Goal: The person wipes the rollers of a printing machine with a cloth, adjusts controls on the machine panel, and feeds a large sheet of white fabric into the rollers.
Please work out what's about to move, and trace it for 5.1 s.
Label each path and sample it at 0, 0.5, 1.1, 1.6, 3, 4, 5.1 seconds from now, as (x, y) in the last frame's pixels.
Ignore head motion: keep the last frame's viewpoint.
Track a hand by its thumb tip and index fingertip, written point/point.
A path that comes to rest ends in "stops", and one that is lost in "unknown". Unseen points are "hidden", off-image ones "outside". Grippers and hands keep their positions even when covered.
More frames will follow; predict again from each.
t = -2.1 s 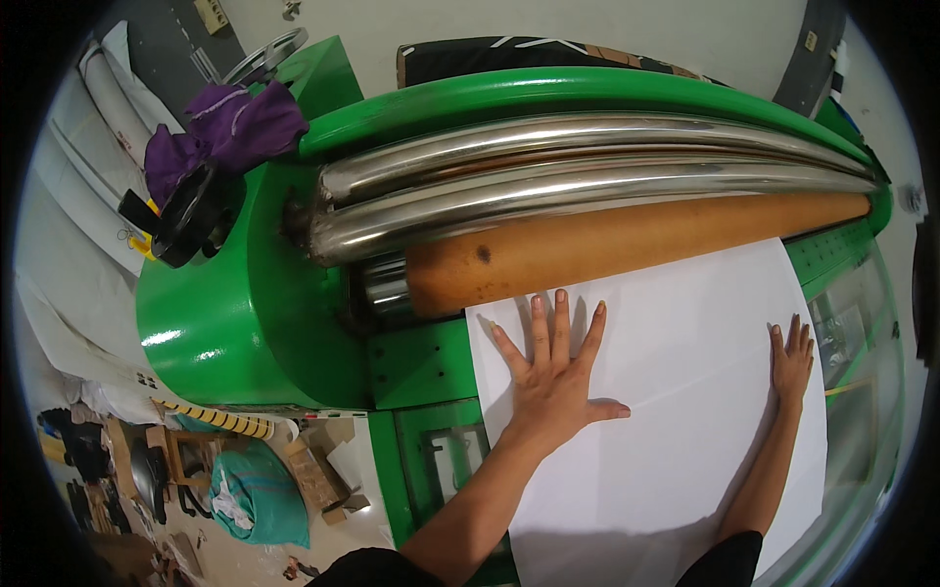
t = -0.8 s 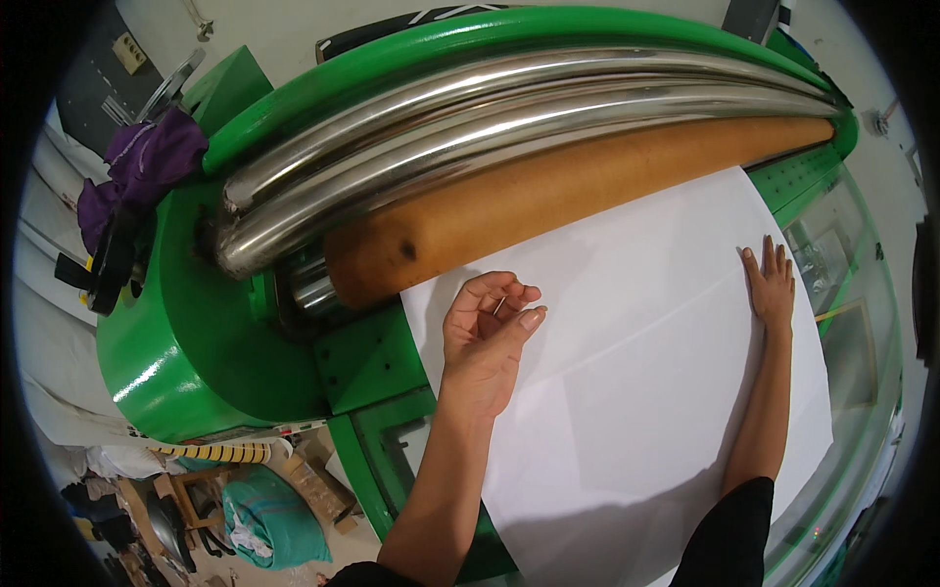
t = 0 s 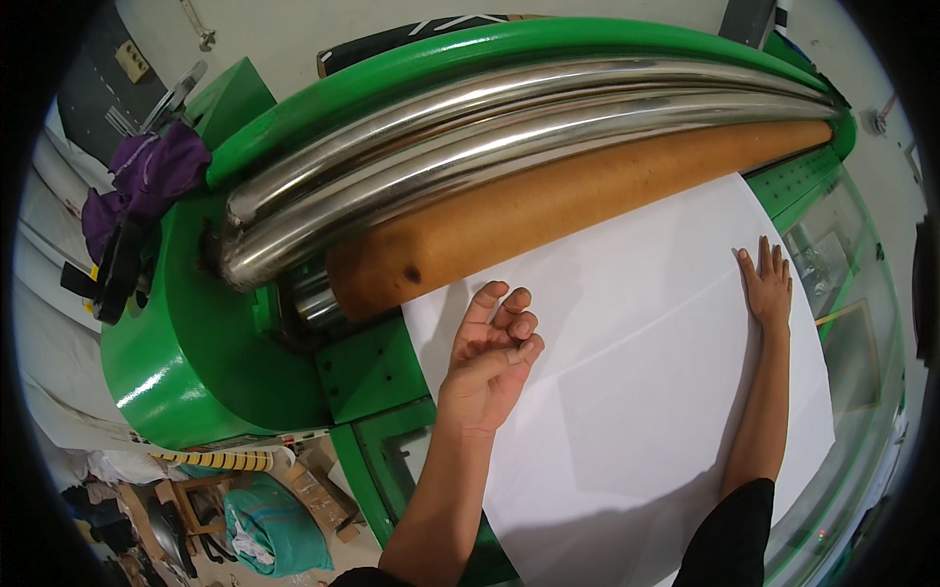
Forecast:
large white fabric sheet: hidden hidden hidden (633, 375) (634, 373) (666, 365) (632, 369)
left hand: (518, 355)/(506, 291) (466, 341)/(472, 365) (473, 337)/(478, 360) (467, 359)/(473, 374) (607, 412)/(587, 309) (609, 408)/(626, 319) (580, 373)/(551, 267)

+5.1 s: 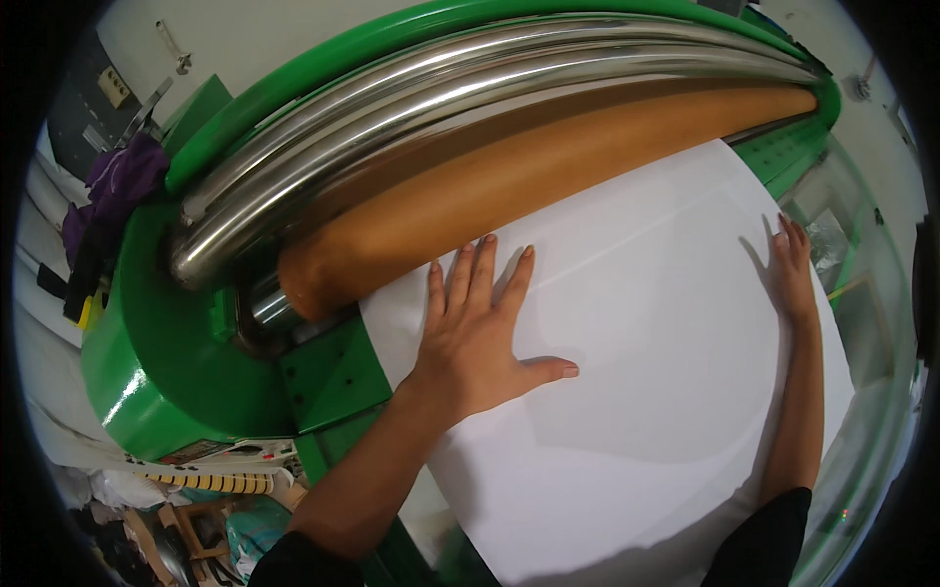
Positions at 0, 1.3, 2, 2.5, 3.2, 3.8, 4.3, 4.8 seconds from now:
large white fabric sheet: (624, 360) (624, 362) (616, 383) (646, 335) (633, 363) (634, 356) (622, 351) (624, 354)
left hand: (561, 368)/(517, 252) (535, 530)/(624, 405) (624, 414)/(633, 283) (588, 443)/(601, 307) (535, 470)/(585, 328) (541, 467)/(579, 328) (568, 480)/(627, 367) (544, 508)/(617, 387)
right hand: (765, 240)/(770, 218) (740, 240)/(758, 210) unknown

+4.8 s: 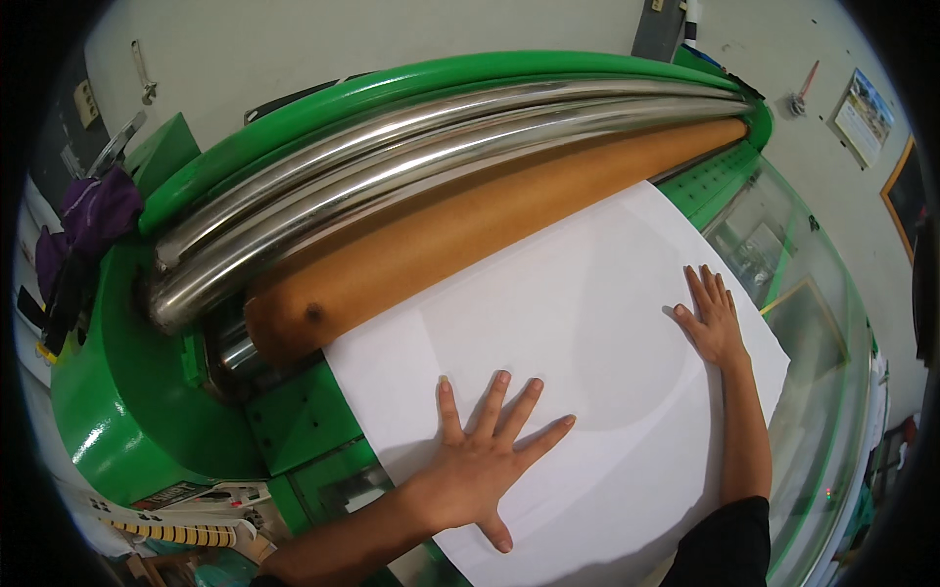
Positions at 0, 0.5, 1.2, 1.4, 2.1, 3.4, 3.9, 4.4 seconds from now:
left hand: (508, 534)/(561, 419) (548, 519)/(586, 423) unknown

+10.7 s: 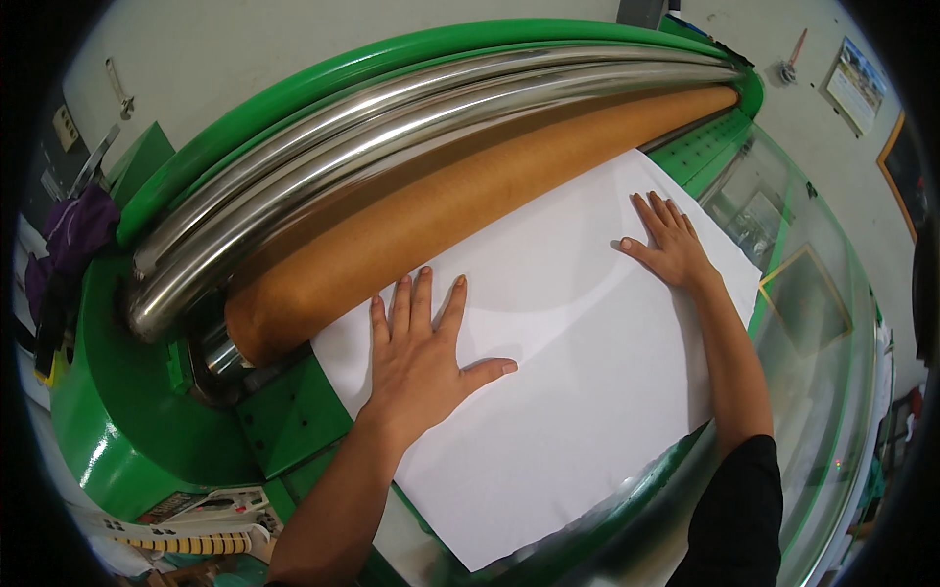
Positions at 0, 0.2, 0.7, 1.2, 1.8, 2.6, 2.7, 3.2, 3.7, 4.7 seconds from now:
large white fabric sheet: (548, 339) (546, 337) (546, 335) (545, 332) (543, 331) (541, 330) (541, 329) (539, 328) stops
left hand: (506, 367)/(453, 281) (506, 375)/(450, 281) (524, 447)/(525, 339) (518, 448)/(518, 338) (517, 447)/(512, 336) (515, 467)/(506, 335) unknown

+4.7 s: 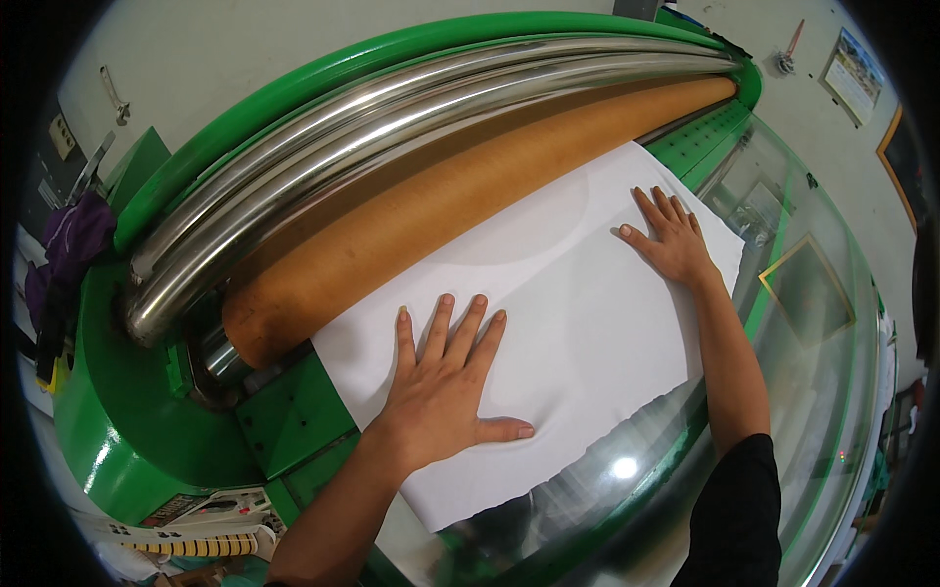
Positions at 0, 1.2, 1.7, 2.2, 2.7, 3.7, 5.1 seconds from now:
large white fabric sheet: (532, 318) (552, 305) (553, 295) (548, 291) (538, 303) stops
left hand: (528, 429)/(492, 317) (553, 279)/(540, 224) (552, 294)/(526, 238) (579, 311)/(536, 254) (594, 315)/(548, 257) (581, 310)/(519, 256) (576, 314)/(517, 259)

